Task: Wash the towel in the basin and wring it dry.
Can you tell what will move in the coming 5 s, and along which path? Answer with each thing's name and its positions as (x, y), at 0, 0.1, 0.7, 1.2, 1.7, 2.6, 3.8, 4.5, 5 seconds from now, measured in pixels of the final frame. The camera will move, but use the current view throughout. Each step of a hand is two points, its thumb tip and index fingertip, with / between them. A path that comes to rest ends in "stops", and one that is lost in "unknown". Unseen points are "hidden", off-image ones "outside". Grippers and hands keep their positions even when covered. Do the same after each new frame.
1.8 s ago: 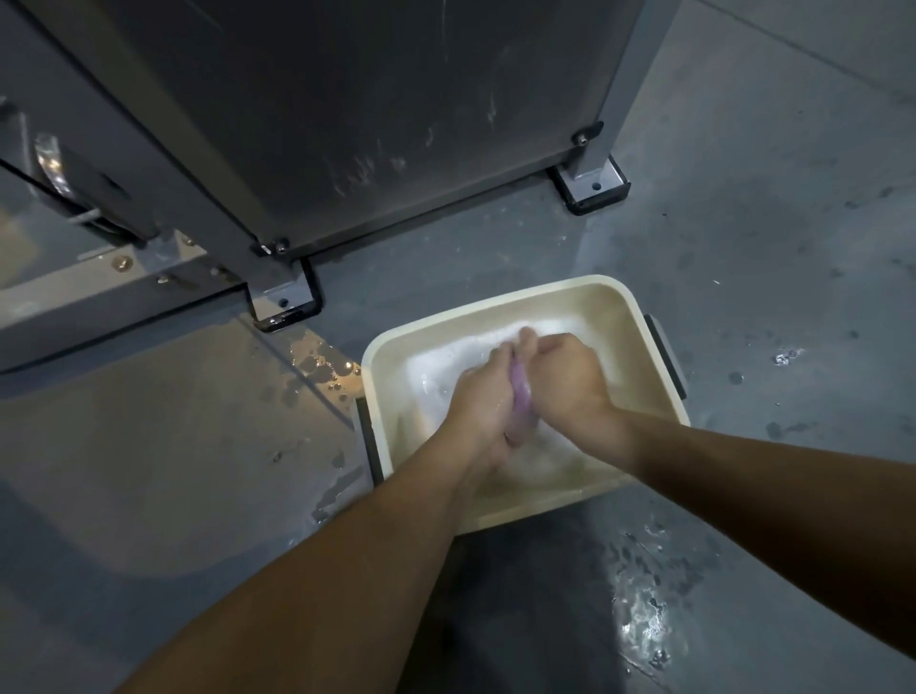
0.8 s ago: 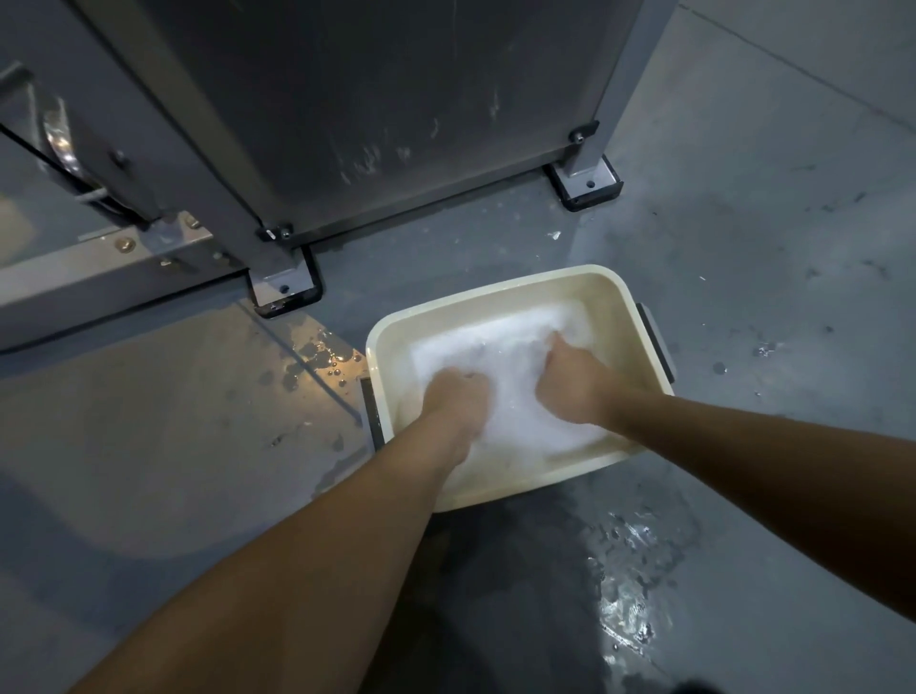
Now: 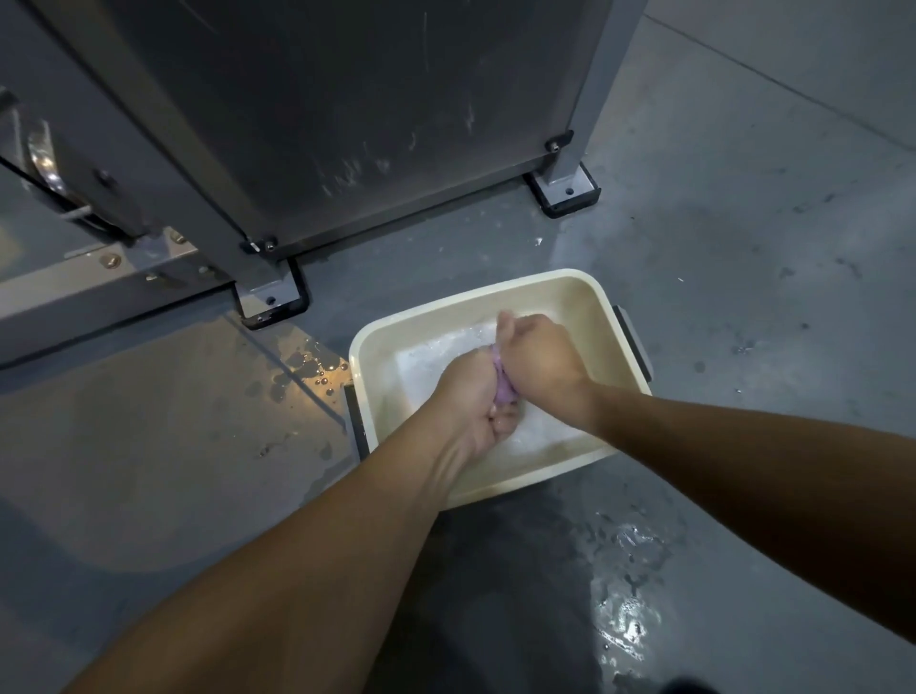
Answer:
purple towel: (504, 386) (480, 400) (485, 398) (489, 397) (478, 395) (490, 403) (472, 382) (489, 386) (497, 365)
left hand: (503, 349)/(507, 369) (484, 343)/(502, 359) (467, 373)/(469, 374) (486, 342)/(515, 369) (475, 358)/(488, 370) (496, 336)/(515, 361) (448, 355)/(478, 373) (490, 359)/(507, 353) (477, 366)/(505, 373)
right hand: (508, 308)/(502, 363) (488, 326)/(484, 376) (521, 379)/(515, 400) (475, 321)/(495, 386) (473, 328)/(486, 389) (476, 319)/(486, 377) (459, 314)/(460, 393) (495, 336)/(492, 372) (497, 342)/(522, 359)

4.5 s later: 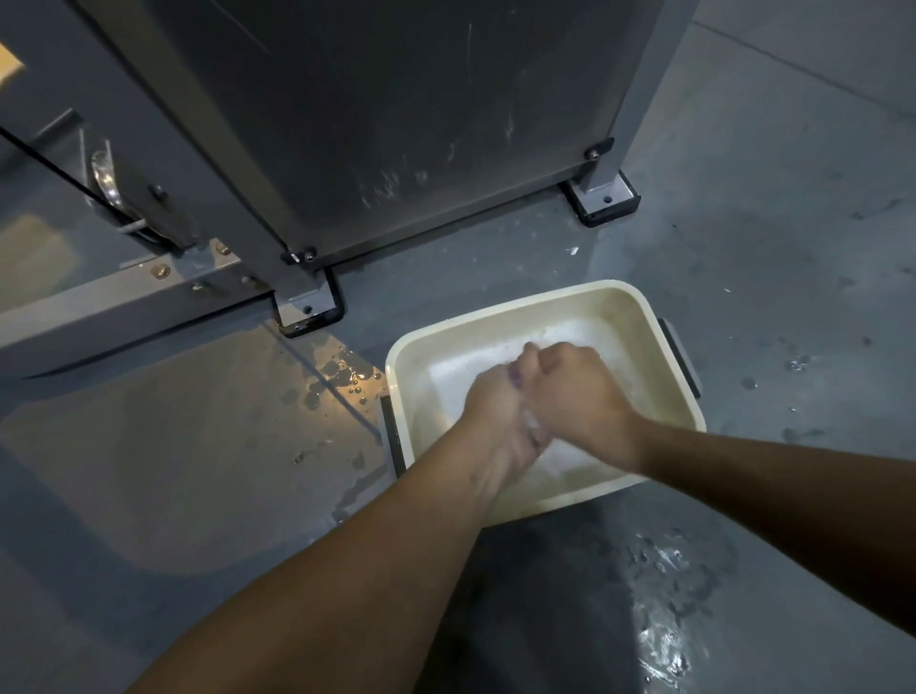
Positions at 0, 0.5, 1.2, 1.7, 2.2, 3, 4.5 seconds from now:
purple towel: (525, 401) (533, 378) (522, 392) (534, 392) (523, 390) (532, 397) (534, 383)
left hand: (527, 373)/(545, 368) (513, 379)/(542, 387) (536, 340)/(563, 359) (538, 350)/(542, 368) (499, 370)/(530, 383) (553, 325)/(570, 362) (535, 345)/(565, 361)
right hand: (533, 349)/(529, 386) (534, 356)/(559, 373) (498, 308)/(533, 386) (526, 330)/(520, 382) (535, 362)/(557, 371) (509, 311)/(536, 393) (553, 334)/(567, 328)

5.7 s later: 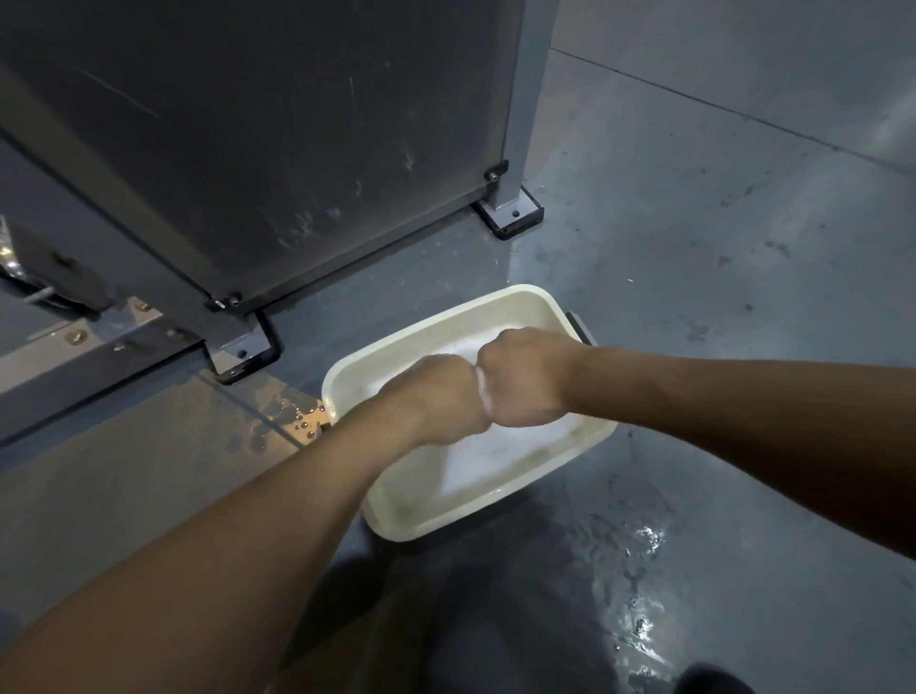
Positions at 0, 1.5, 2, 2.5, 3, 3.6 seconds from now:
purple towel: (484, 391) (476, 379) (477, 345) (451, 297) (489, 308) (545, 288)
left hand: (471, 408)/(463, 413) (463, 385)/(450, 383) (405, 315)/(423, 306) (450, 245)/(469, 251) (484, 264)/(492, 191) (530, 213)/(542, 167)
right hand: (488, 392)/(505, 394) (473, 411)/(485, 398) (533, 327)/(516, 327) (495, 248)/(459, 296) (509, 275)/(516, 287) (606, 270)/(579, 231)

